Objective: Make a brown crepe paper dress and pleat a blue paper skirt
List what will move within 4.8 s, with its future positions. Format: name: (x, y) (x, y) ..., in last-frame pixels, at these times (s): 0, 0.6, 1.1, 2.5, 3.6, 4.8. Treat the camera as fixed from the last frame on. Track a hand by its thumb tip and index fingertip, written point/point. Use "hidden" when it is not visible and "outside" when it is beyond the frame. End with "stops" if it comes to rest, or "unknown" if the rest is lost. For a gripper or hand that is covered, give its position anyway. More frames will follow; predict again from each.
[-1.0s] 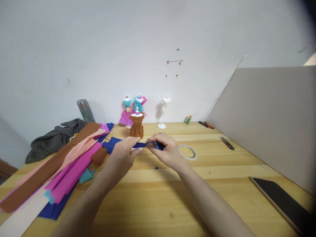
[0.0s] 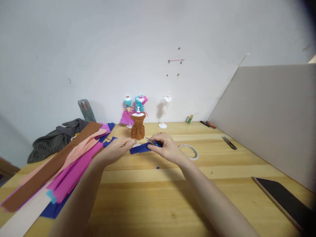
pleated blue crepe paper: (140, 148) (142, 144) (143, 145) (146, 144) (140, 148) (145, 146)

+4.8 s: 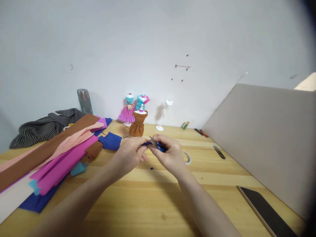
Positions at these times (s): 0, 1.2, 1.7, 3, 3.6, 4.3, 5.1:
pleated blue crepe paper: (146, 144) (133, 177) (134, 181) (136, 185) stops
small blue-handled snips: (158, 145) (144, 183) (144, 186) (144, 189) (140, 188) (142, 189) (143, 191)
left hand: (144, 147)/(152, 150) (135, 179)/(133, 186) (138, 184)/(134, 190) (139, 188)/(134, 195) (139, 188)/(134, 196) (140, 191)/(134, 199) (138, 190)/(134, 200)
right hand: (150, 146)/(150, 148) (142, 186)/(141, 190) (142, 187)/(141, 192) (140, 190)/(139, 197) (139, 189)/(139, 197) (139, 193)/(138, 201) (140, 194)/(139, 201)

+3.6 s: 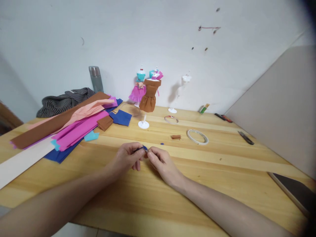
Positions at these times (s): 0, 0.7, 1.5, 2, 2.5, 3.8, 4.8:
pleated blue crepe paper: (143, 148) (145, 150) (145, 149) (145, 150) (145, 150) (146, 148) (135, 151)
right hand: (147, 152)/(147, 162) (147, 153)/(146, 163) (148, 154)/(147, 162) (148, 155)/(151, 163) (148, 155)/(148, 166) (149, 154)/(152, 164) (145, 158)/(149, 156)

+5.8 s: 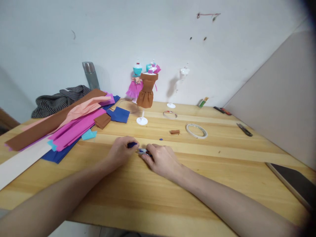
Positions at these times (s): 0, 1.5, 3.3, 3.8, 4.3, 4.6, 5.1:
pleated blue crepe paper: (132, 145) (130, 143) (132, 147) (134, 147) (133, 146) (136, 137) (141, 122)
small blue-handled snips: (144, 151) (161, 134) (238, 147) (284, 178) outside (227, 149) (151, 122)
left hand: (138, 146)/(139, 149) (143, 143)/(142, 145) (142, 148)/(143, 151) (144, 148)/(144, 152) (144, 148)/(144, 150) (141, 148)/(142, 128) (145, 124)/(141, 103)
right hand: (143, 154)/(148, 153) (160, 136)/(160, 138) (237, 146)/(233, 147) unknown

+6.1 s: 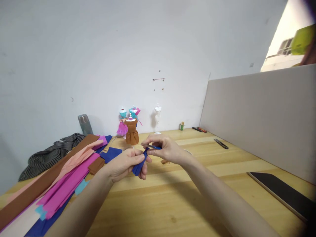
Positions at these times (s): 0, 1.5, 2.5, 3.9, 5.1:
pleated blue crepe paper: (140, 164) (141, 159) (139, 149) (135, 147) (136, 151)
left hand: (146, 155)/(149, 162) (147, 158)/(143, 163) (141, 149)/(142, 150) (139, 147)/(140, 145) (140, 148)/(141, 147)
right hand: (147, 152)/(143, 148) (143, 153)/(143, 152) (143, 150)/(147, 151) stops

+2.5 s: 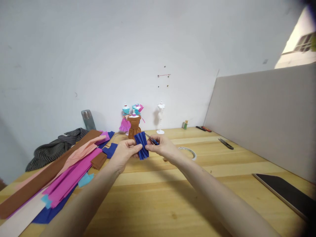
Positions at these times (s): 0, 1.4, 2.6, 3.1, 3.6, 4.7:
small blue-handled snips: (153, 140) (151, 142) (151, 140) (152, 140) (152, 140) (147, 144)

